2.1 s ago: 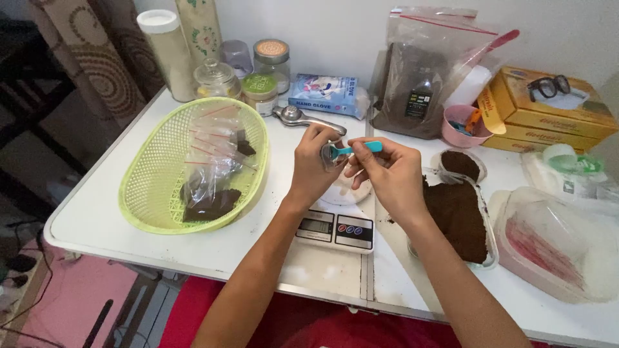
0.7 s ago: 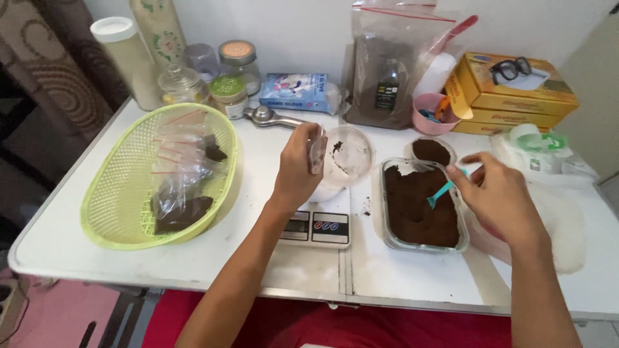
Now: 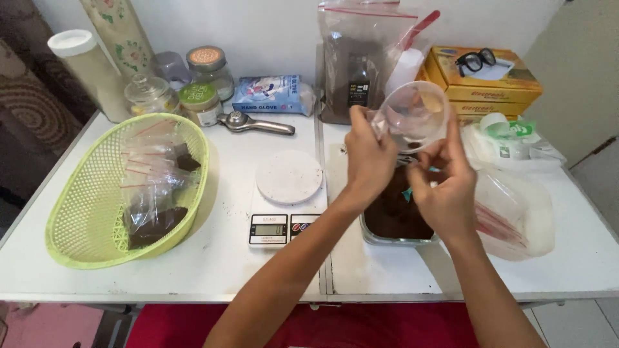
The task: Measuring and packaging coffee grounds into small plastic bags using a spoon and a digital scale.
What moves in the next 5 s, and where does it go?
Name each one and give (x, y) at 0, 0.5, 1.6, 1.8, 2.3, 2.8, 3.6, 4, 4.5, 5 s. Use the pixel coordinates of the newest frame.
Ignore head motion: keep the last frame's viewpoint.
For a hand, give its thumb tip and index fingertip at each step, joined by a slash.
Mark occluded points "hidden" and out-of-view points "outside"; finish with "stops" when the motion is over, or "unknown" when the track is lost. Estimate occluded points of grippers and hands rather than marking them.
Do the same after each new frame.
clear round plastic cup: (414, 117) (416, 115) (413, 128) (418, 141) (414, 161) (407, 156) (451, 170) (441, 169) (415, 166) (392, 152)
small zip bag of coffee grounds: (378, 126) (378, 129) (372, 131) (377, 135) (377, 145) (369, 143) (382, 172) (385, 172) (385, 174) (382, 169)
left hand: (380, 135)/(372, 112) (379, 134)/(375, 122) (379, 122)/(374, 112) (393, 123)/(390, 114) (392, 141)/(401, 125) (385, 132)/(391, 123) (410, 174)/(392, 167) (408, 183)/(389, 155) (417, 199)/(392, 153) (417, 186)/(390, 148)
right hand: (416, 165)/(454, 109) (449, 162)/(517, 108) (433, 156)/(527, 104) (435, 159)/(512, 103) (408, 183)/(456, 110) (393, 218)/(421, 115) (433, 208)/(452, 133) (425, 207)/(446, 128) (413, 207)/(416, 126) (411, 189)/(384, 116)

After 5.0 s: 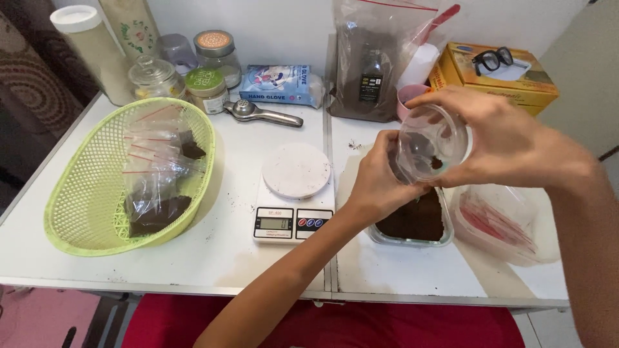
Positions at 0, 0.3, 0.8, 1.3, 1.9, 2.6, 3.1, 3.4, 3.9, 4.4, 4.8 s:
clear round plastic cup: (432, 143) (433, 138) (415, 147) (422, 125) (346, 150) (296, 164) stops
small zip bag of coffee grounds: (399, 162) (398, 162) (397, 163) (384, 161) (302, 158) (288, 133) (302, 159) (307, 160) (311, 167) (328, 170) (330, 170)
left hand: (436, 183)/(409, 142) (429, 182)/(406, 136) (428, 179)/(406, 138) (419, 174)/(400, 137) (358, 193)/(351, 96) (316, 131)/(284, 55) (341, 139)/(337, 126) (345, 140)/(345, 127) (342, 144)/(345, 140) (358, 143)/(363, 139) (344, 142)/(339, 147)
right hand: (431, 185)/(408, 106) (429, 180)/(404, 108) (426, 180)/(387, 115) (405, 159)/(414, 79) (326, 176)/(347, 130) (313, 171)/(316, 120) (341, 125)/(340, 124) (346, 125)/(347, 128) (352, 133)/(355, 140) (365, 131)/(370, 137) (375, 132)/(382, 137)

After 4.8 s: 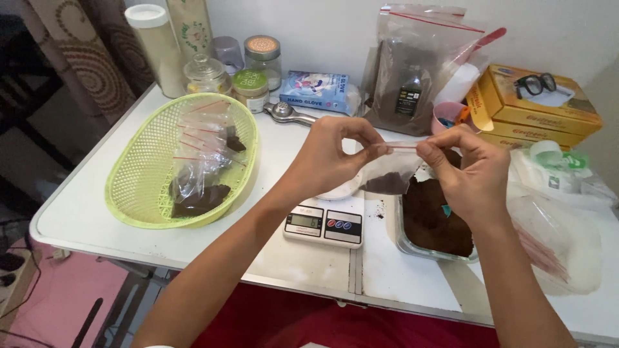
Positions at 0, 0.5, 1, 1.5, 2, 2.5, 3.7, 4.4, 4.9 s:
teal plastic spoon: (446, 210) (446, 210) (446, 210) (446, 210) (446, 210) (471, 189) (466, 168) (460, 188) (453, 198)
small zip bag of coffee grounds: (389, 170) (286, 141) (189, 164) (193, 174) (228, 174) stops
left hand: (391, 149)/(385, 153) (280, 123)/(274, 119) (190, 137)/(181, 136) (183, 157)/(178, 149) (211, 143)/(231, 121) (322, 135)/(323, 109) (286, 132)/(297, 136) stops
right hand: (418, 143)/(424, 148) (315, 115)/(321, 112) (224, 145)/(228, 142) (217, 145)/(205, 142) (435, 153)/(431, 137) (455, 182)/(450, 199) (465, 173)/(460, 171) (461, 189)/(455, 191) (451, 190)/(446, 200)

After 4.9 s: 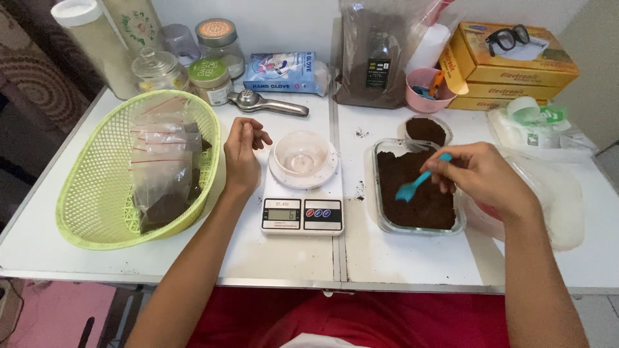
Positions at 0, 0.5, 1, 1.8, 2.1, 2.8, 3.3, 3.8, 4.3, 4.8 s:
teal plastic spoon: (422, 179) (452, 193) (437, 155) (454, 150) (447, 154) (451, 152) (454, 157) (449, 153) (367, 140) (358, 137)
right hand: (427, 164)/(424, 176) (456, 172)/(453, 187) (447, 140)/(441, 154) (460, 135)/(453, 149) (456, 138)/(449, 151) (461, 137)/(455, 150) (462, 142)/(462, 156) (459, 138)/(455, 150) (389, 122)/(384, 132) (379, 132)/(374, 136)

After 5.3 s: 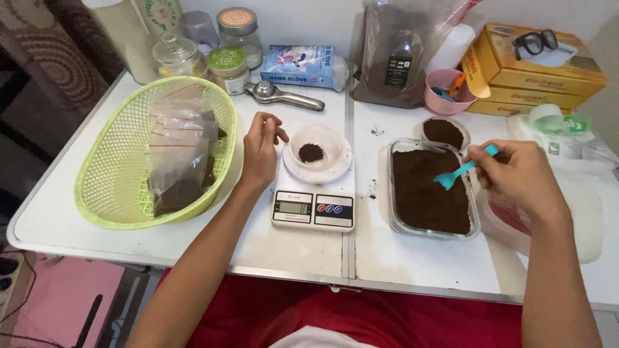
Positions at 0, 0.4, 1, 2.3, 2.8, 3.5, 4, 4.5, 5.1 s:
teal plastic spoon: (463, 168) (464, 167) (467, 162) (453, 145) (339, 145) (451, 148) (458, 151) (456, 155) (407, 142)
right hand: (470, 147)/(465, 163) (468, 148)/(468, 162) (476, 144)/(469, 159) (468, 128)/(463, 140) (347, 136)/(346, 146) (465, 132)/(456, 143) (464, 134)/(455, 149) (465, 140)/(460, 152) (427, 131)/(417, 136)

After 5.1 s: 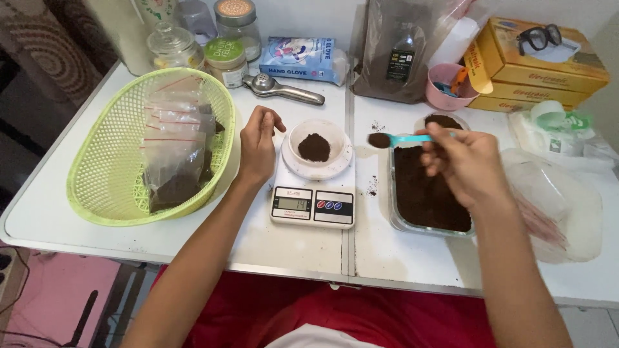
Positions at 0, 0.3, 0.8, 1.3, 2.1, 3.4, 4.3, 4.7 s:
teal plastic spoon: (408, 138) (357, 137) (380, 127) (445, 171) (445, 167) (406, 138) (348, 130) (349, 130)
right hand: (430, 127)/(419, 132) (365, 123)/(364, 134) (391, 119)/(388, 125) (449, 152)/(446, 167) (451, 149)/(447, 164) (421, 116)/(412, 128) (356, 109)/(353, 124) (355, 111)/(352, 125)

